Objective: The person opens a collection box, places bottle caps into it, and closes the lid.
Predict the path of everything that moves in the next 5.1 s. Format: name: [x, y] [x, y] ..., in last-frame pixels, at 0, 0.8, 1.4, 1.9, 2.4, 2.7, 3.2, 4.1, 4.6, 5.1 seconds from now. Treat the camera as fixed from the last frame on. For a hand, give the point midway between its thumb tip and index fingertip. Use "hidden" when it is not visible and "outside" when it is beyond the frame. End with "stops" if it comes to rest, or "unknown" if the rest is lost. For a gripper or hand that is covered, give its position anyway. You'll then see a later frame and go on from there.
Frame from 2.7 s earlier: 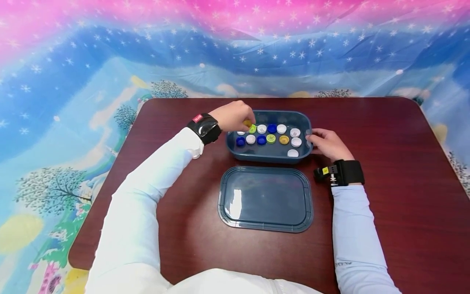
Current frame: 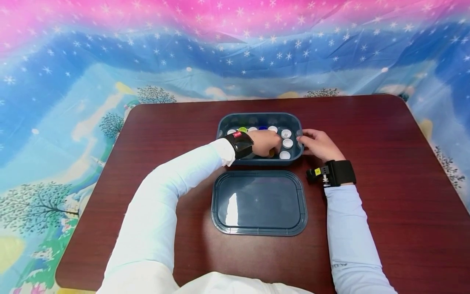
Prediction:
white bottle cap: [184, 161] [184, 161] [184, 161] [184, 161] [185, 159] [185, 159] [186, 159] [219, 132] [249, 139] [255, 149]
left hand: [273, 154] [264, 137] [215, 133] [194, 151] [191, 159] [191, 161] [190, 159] [225, 133] [254, 141] [254, 147]

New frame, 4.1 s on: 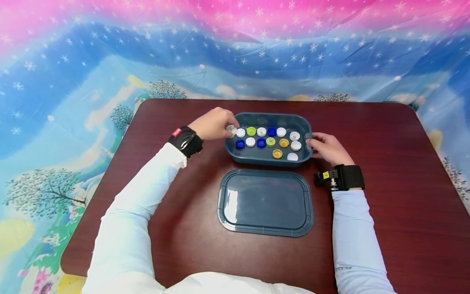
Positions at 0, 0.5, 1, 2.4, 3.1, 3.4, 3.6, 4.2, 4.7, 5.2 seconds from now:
white bottle cap: [231, 130] [260, 138] [266, 149] hidden [262, 155] stops
left hand: [236, 131] [265, 141] [265, 147] [270, 157] [260, 142] [240, 128] [230, 122] [230, 133] [228, 130] [214, 134]
right hand: [309, 137] [309, 137] [309, 137] [309, 137] [309, 137] [309, 137] [309, 137] [309, 138] [309, 137] [320, 146]

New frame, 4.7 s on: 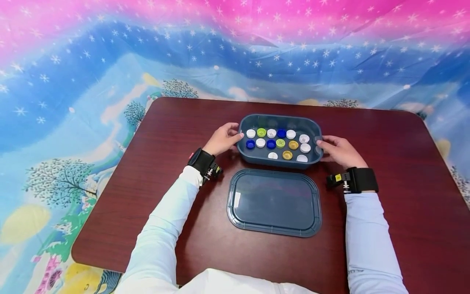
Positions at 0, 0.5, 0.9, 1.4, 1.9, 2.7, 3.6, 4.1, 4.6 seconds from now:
blue-gray plastic box lid: [275, 203] [275, 203] [275, 203] [275, 203] [275, 201] [275, 203] [277, 200] [285, 184] [288, 162]
left hand: [241, 129] [228, 132] [229, 173] [227, 197] [229, 198] [229, 196] [227, 190] [229, 175] [235, 161]
right hand: [320, 139] [331, 148] [327, 180] [320, 213] [320, 215] [322, 215] [327, 217] [340, 196] [339, 174]

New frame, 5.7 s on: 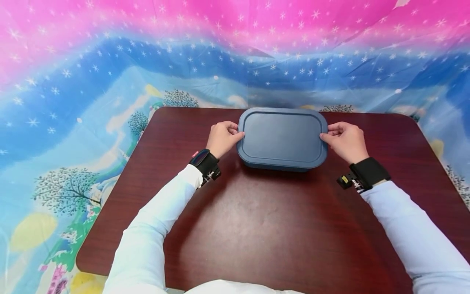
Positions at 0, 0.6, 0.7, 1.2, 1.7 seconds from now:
right hand: [325, 132] [320, 132] [319, 133] stops

